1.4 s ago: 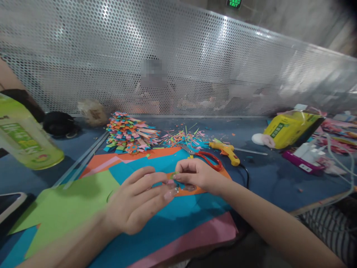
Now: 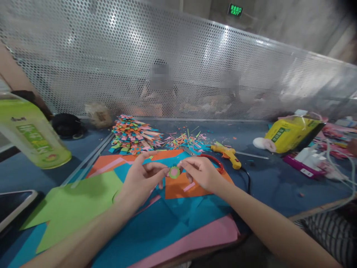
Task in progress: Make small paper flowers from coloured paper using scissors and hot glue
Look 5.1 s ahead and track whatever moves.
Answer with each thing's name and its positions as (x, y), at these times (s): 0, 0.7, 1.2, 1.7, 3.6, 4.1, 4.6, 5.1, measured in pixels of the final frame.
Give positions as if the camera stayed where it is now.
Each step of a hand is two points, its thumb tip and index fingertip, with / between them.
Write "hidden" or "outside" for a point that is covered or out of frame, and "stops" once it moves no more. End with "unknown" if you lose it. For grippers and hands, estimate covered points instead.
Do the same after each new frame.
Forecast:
small green and pink paper flower: (175, 173) (175, 168) (173, 173) (170, 171) (163, 163) (159, 162) (156, 159) (157, 159)
yellow hot glue gun: (228, 153) (228, 153) (228, 153) (228, 153) (223, 149) (199, 129) (195, 134) (193, 137)
left hand: (171, 168)/(160, 155) (172, 183)/(171, 162) (173, 173)/(166, 154) (170, 173)/(166, 153) (163, 166)/(162, 150) (159, 166)/(158, 149) (157, 161)/(157, 148) (157, 161)/(156, 149)
right hand: (180, 164)/(180, 175) (179, 168)/(182, 176) (178, 171)/(177, 177) (179, 174)/(180, 178) (218, 154)/(222, 153) (203, 145)/(210, 129) (203, 149)/(207, 130) (203, 149)/(205, 131)

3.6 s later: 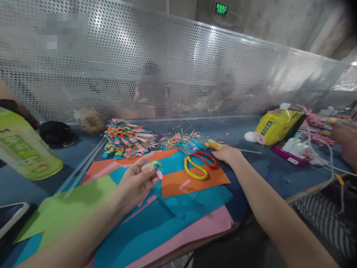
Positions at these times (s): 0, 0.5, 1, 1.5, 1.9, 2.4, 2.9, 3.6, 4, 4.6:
small green and pink paper flower: (156, 165) (152, 164) (149, 161) (150, 161) (149, 161) (148, 159) (148, 159) (150, 161) (153, 161) (156, 164)
yellow hot glue gun: (215, 146) (188, 129) (183, 135) (182, 137) (182, 137) (183, 136) (182, 137) (182, 136) (184, 133) (215, 146)
left hand: (156, 167)/(155, 152) (153, 167)/(150, 151) (150, 163)/(149, 150) (150, 163)/(149, 151) (150, 164)/(147, 156) (150, 163)/(146, 159) (149, 162)/(144, 162) (151, 164)/(148, 154) (153, 164)/(150, 155) (157, 167)/(150, 157)
right hand: (211, 151)/(215, 150) (194, 144)/(199, 128) (194, 148)/(195, 130) (194, 148)/(193, 131) (196, 147)/(193, 131) (198, 145)/(194, 131) (200, 144)/(194, 132) (197, 145)/(193, 132) (197, 145)/(195, 129) (215, 145)/(225, 146)

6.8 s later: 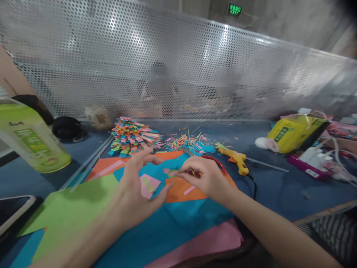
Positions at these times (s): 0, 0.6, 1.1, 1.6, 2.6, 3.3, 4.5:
left hand: (167, 183)/(162, 158) (168, 177)/(163, 157) (171, 178)/(165, 159) (171, 175)/(164, 160) (166, 169)/(159, 158) (171, 177)/(166, 163) (175, 178)/(169, 165)
right hand: (177, 175)/(178, 178) (179, 172)/(180, 171) (180, 174)/(181, 174) (181, 173)/(180, 171) (215, 134)/(213, 139) (184, 166)/(182, 158) (184, 174)/(179, 161)

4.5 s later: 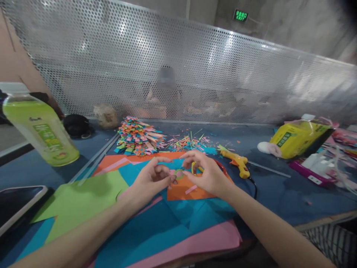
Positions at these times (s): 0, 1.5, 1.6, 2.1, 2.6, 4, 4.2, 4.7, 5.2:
left hand: (177, 176)/(171, 164) (174, 173)/(169, 162) (175, 174)/(169, 162) (175, 175)/(170, 163) (174, 173)/(169, 162) (172, 177)/(174, 167) (170, 175)/(173, 165) (169, 175)/(174, 164) (163, 172)/(167, 164)
right hand: (186, 173)/(182, 160) (181, 170)/(181, 172) (180, 170)/(182, 174) (182, 170)/(183, 174) (187, 166)/(185, 169) (180, 175)/(179, 168) (182, 174)/(180, 167) (183, 170)/(179, 163) (185, 169)/(180, 161)

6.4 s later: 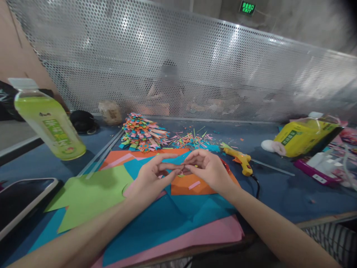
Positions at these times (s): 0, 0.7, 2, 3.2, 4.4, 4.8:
left hand: (179, 170)/(176, 157) (178, 171)/(177, 153) (182, 173)/(176, 156) (177, 173)/(180, 167) (175, 175)/(182, 167) (175, 172)/(184, 161)
right hand: (185, 166)/(187, 162) (188, 164)/(191, 161) (188, 172)/(189, 170) (184, 170)/(181, 162) (189, 162)/(187, 155) (191, 161)/(188, 156)

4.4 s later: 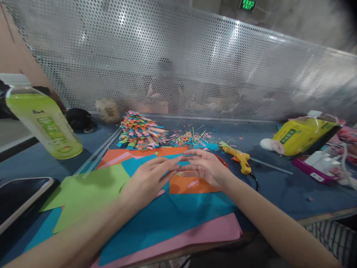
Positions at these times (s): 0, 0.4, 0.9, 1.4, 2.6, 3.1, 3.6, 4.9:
left hand: (173, 173)/(181, 166) (173, 171)/(182, 160) (169, 161)/(167, 149) (175, 171)/(180, 163) unknown
right hand: (188, 161)/(186, 154) (190, 160)/(186, 155) (192, 158)/(189, 155) (183, 168)/(181, 156) (211, 142)/(208, 139) (195, 155)/(191, 155) (192, 161)/(187, 157) (211, 146)/(210, 147)

